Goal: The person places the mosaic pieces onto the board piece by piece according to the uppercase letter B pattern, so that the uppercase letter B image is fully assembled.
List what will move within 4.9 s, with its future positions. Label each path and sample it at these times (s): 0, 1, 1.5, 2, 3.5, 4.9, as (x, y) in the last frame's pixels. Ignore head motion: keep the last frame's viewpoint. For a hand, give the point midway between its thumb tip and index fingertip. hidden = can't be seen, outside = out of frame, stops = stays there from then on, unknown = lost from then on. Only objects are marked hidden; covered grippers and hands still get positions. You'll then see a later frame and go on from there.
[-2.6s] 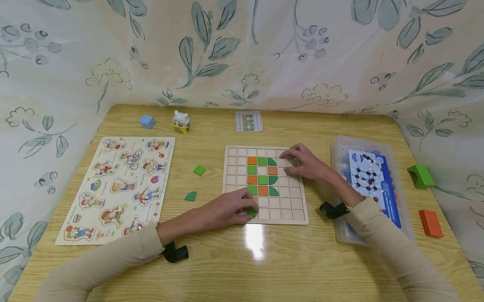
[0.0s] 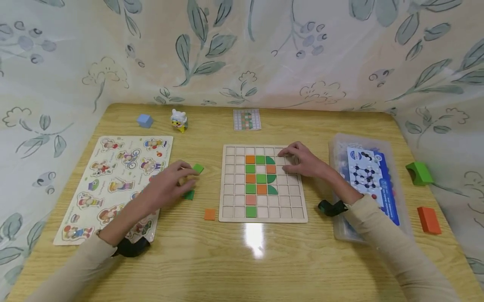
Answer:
light green square tile: (198, 169) (197, 170) (198, 169) (199, 170) (270, 199) (274, 201)
left hand: (199, 180) (200, 172) (204, 172) (204, 174) (274, 204) (278, 205)

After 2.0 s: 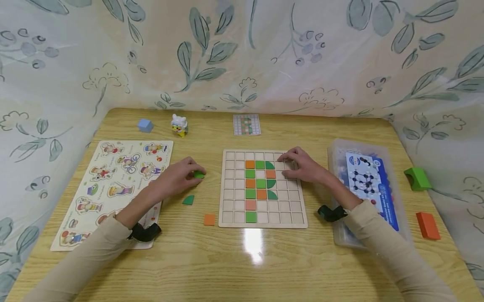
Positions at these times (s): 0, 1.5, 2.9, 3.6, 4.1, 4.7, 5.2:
light green square tile: (199, 174) (270, 204) (273, 205) stops
left hand: (204, 179) (274, 209) (278, 209) stops

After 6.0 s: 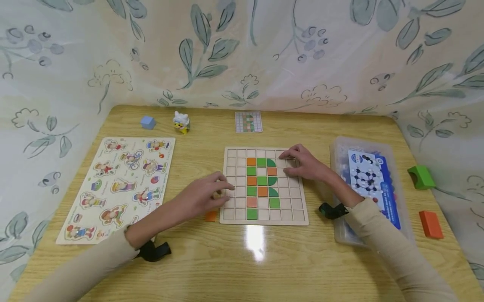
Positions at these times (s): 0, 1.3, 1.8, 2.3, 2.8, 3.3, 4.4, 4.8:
orange square tile: (211, 216) (211, 216) (209, 216) (209, 217) (213, 214) (241, 218) (258, 216) (261, 214)
left hand: (233, 197) (212, 217) (215, 219) (215, 221) (220, 219) (248, 225) (265, 223) (268, 220)

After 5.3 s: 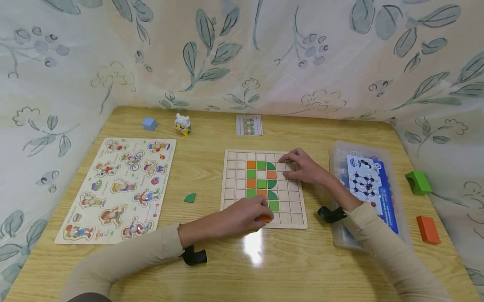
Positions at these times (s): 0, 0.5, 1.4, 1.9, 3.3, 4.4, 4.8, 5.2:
dark green quarter-circle tile: (190, 198) (190, 198) (190, 198) hidden (189, 199) (189, 199) (189, 198) (202, 203)
left hand: (271, 223) (270, 223) (268, 223) (212, 205) (197, 201) (197, 201) (197, 200) (208, 205)

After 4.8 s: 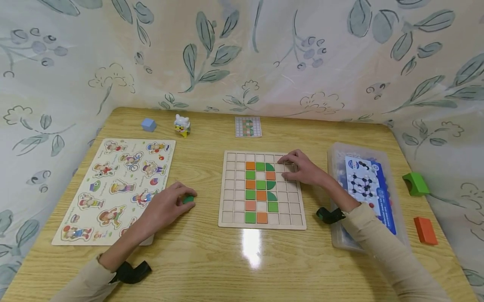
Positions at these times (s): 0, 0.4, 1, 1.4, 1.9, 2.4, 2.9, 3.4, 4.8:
dark green quarter-circle tile: (188, 199) (201, 203) (241, 207) (256, 212) (275, 214) (278, 216) stops
left hand: (196, 201) (207, 206) (247, 212) (262, 219) (280, 221) (281, 219) (281, 224) (280, 224) (283, 227)

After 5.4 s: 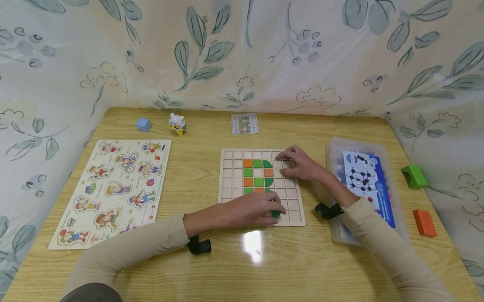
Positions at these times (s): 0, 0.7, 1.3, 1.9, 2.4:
left hand: (282, 220) (279, 221) (277, 221) (276, 220) (270, 223)

